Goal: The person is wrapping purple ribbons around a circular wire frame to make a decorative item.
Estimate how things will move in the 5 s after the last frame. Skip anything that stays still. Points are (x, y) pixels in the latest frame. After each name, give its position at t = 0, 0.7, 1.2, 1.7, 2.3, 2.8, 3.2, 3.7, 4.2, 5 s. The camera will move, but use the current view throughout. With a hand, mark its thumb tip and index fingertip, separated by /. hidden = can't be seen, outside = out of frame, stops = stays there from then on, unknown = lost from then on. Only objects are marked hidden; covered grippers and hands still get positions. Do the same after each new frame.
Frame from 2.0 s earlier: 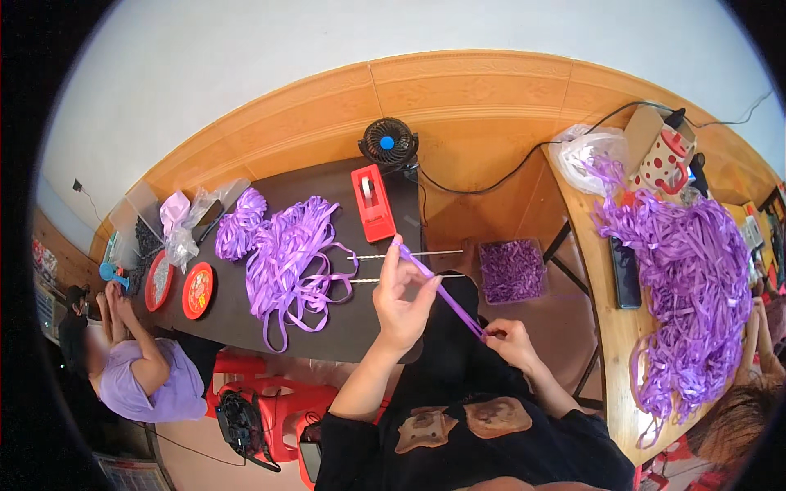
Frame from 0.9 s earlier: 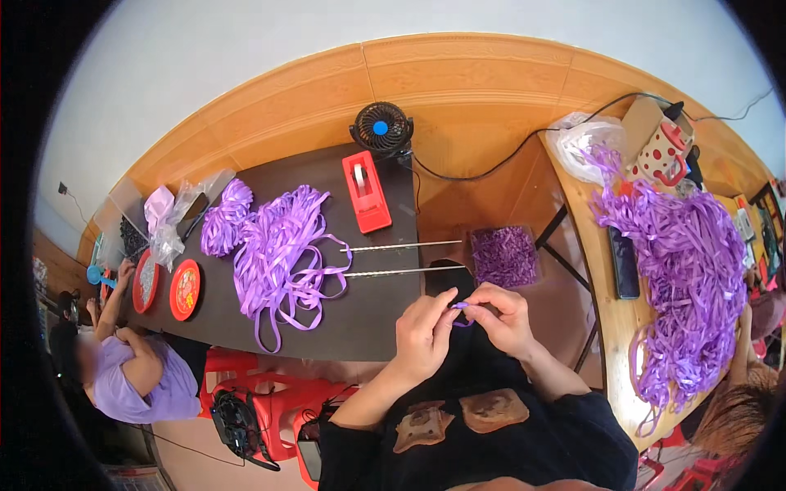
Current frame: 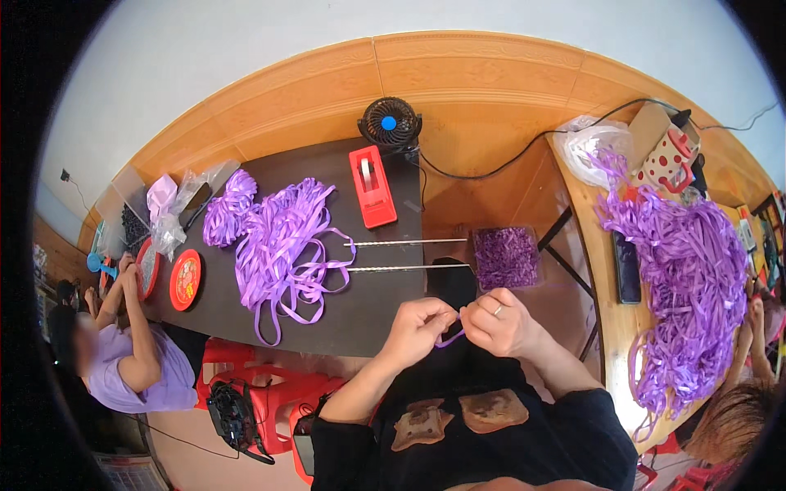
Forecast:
purple ribbon loop: (454, 331) (479, 317) (466, 257) (465, 248) (451, 266) (452, 298) (444, 311) (443, 317) (444, 316) (446, 304)
left hand: (451, 314)/(453, 322) (480, 310)/(483, 308) (468, 279)/(468, 273) (474, 278)/(473, 270) (454, 282)/(457, 280) (470, 360)/(473, 356) (448, 375)/(453, 369) (454, 362)/(452, 367) (449, 346)/(446, 345) (452, 352)/(447, 353)
right hand: (475, 331)/(468, 318) (492, 278)/(489, 270) (459, 235)/(459, 224) (452, 226)/(453, 214) (439, 253)/(438, 248) (448, 333)/(446, 330) (449, 354)/(444, 355) (443, 394)/(444, 389) (443, 395)/(449, 393) (451, 325)/(444, 311)

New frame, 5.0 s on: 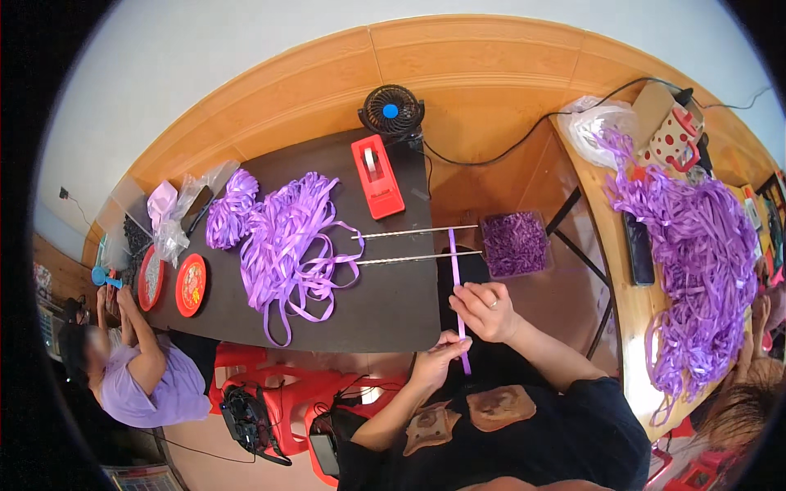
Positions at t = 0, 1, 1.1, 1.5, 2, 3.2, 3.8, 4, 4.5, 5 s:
purple ribbon loop: (458, 292) (450, 201) (448, 198) (448, 219) (456, 250) (455, 277) (455, 275) (455, 276) (457, 279) (451, 241)
left hand: (466, 342)/(461, 343) (478, 303)/(483, 292) (475, 291)/(480, 281) (455, 261)/(451, 249) (456, 248)/(464, 243) (467, 329)/(464, 319) (465, 325)/(464, 329) (465, 327)/(464, 331) (465, 336)/(464, 337) (477, 304)/(471, 291)
right hand: (464, 314)/(457, 300) (447, 186)/(444, 193) (445, 189)/(441, 197) (439, 208)/(440, 217) (455, 248)/(448, 252) (455, 296)/(454, 301) (455, 296)/(455, 300) (466, 298)/(465, 295) (471, 330)/(463, 317) (471, 247)/(466, 240)

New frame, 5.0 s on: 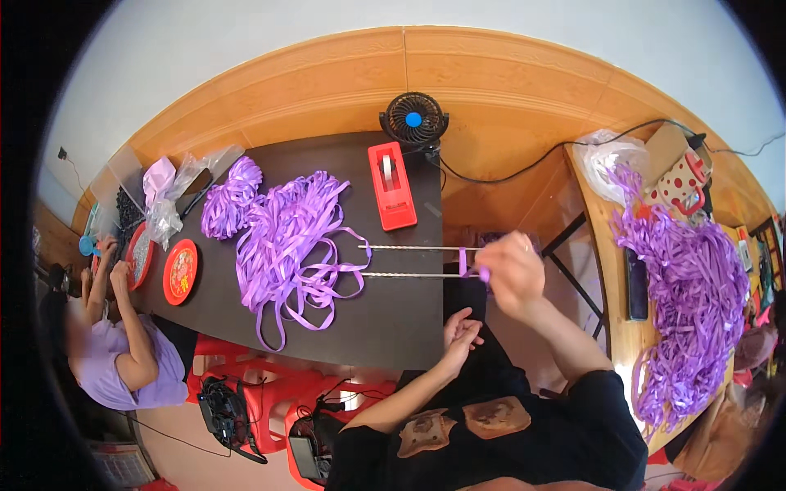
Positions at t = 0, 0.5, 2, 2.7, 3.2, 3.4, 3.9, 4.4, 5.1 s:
purple ribbon loop: (467, 264) (465, 252) (456, 262) (459, 266) (461, 265) (461, 268) (464, 268) (466, 282) hidden
left hand: (476, 325)/(471, 310) (463, 276)/(460, 265) (461, 273)/(465, 266) (438, 270)/(462, 279) (435, 268)/(468, 276) (431, 268)/(469, 274) (435, 268)/(474, 274) (440, 266)/(474, 276) (442, 268)/(471, 270)
right hand: (485, 272)/(482, 265) (462, 233)/(463, 238) (464, 284)/(459, 283) (459, 285)/(456, 292) (462, 286)/(458, 293) (482, 288)/(479, 291) (418, 192)/(421, 196) (395, 190)/(399, 197) (408, 220)/(413, 224)

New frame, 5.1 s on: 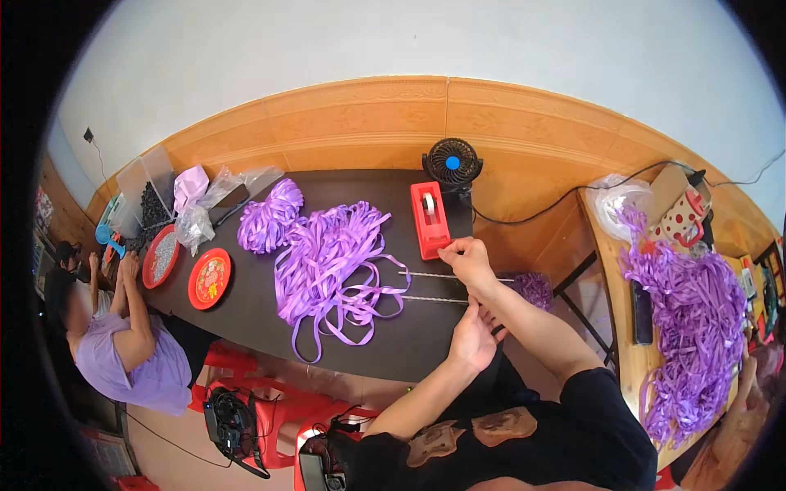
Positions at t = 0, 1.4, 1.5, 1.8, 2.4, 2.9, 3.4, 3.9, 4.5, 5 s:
right hand: (440, 253)/(443, 257) (490, 298)/(495, 300) (490, 297)/(496, 300) (490, 299)/(496, 301) (492, 294)/(494, 297) (491, 296)/(494, 297) (486, 297)/(495, 295) (485, 291)/(498, 289) (503, 291)/(497, 293) (500, 298)/(494, 298)

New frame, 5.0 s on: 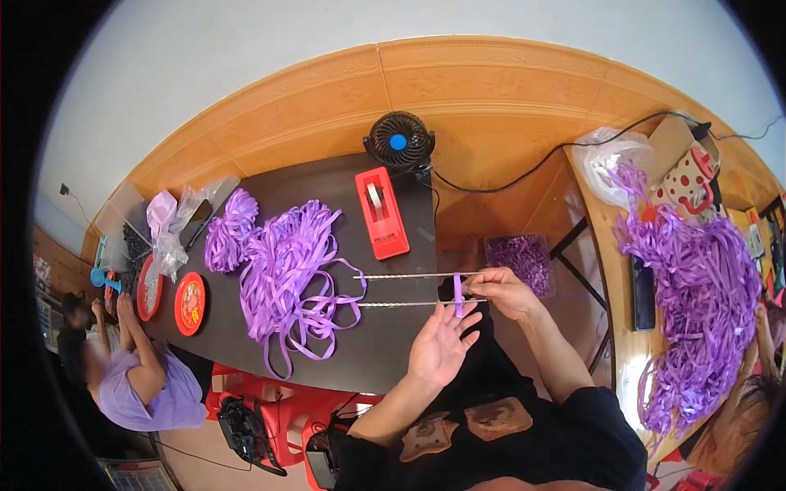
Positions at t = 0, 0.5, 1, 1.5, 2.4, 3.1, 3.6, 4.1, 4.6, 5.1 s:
left hand: (436, 306)/(466, 302) (438, 308)/(467, 302) (438, 307)/(468, 303) (437, 303)/(466, 298) (460, 319)/(467, 301) stops
right hand: (475, 288)/(468, 289) (454, 292)/(454, 293) (452, 287)/(447, 282) (469, 278)/(455, 258) (457, 285)/(462, 285) (461, 284)/(466, 283) (462, 286)/(464, 287) (448, 287)/(453, 285) (464, 284)/(468, 284) (466, 288)/(462, 284)

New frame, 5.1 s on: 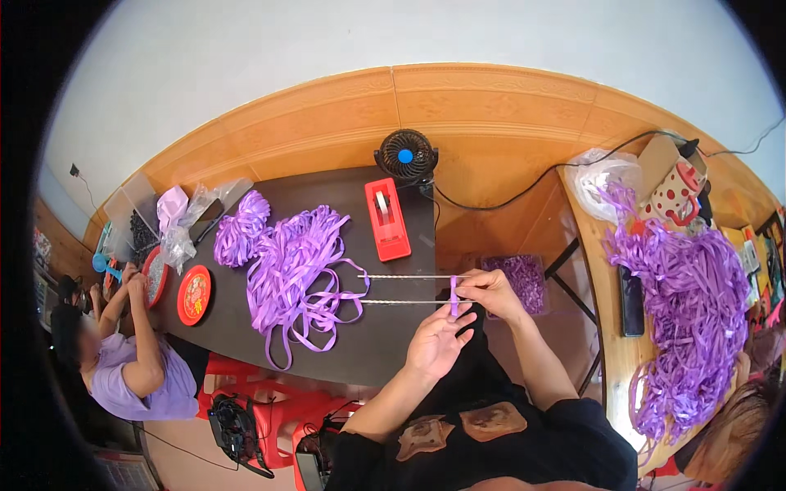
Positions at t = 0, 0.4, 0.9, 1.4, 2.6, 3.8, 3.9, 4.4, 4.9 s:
purple ribbon loop: hidden hidden hidden hidden (339, 296) (339, 296) (334, 301) (367, 320) (440, 351)
left hand: (452, 323)/(460, 303) (453, 322)/(460, 302) (457, 323)/(464, 301) (283, 412)/(278, 372) (167, 355)/(171, 337) (348, 336)/(333, 327) (359, 330)/(353, 317) (396, 345)/(393, 340) (372, 337)/(375, 322)
right hand: (461, 292)/(458, 289) (469, 288)/(471, 287) (450, 286)/(447, 293) (450, 289)/(446, 294) (467, 279)/(465, 272) (520, 305)/(516, 301) (512, 313)/(509, 309) (461, 345)/(456, 329) (488, 361)/(473, 353)

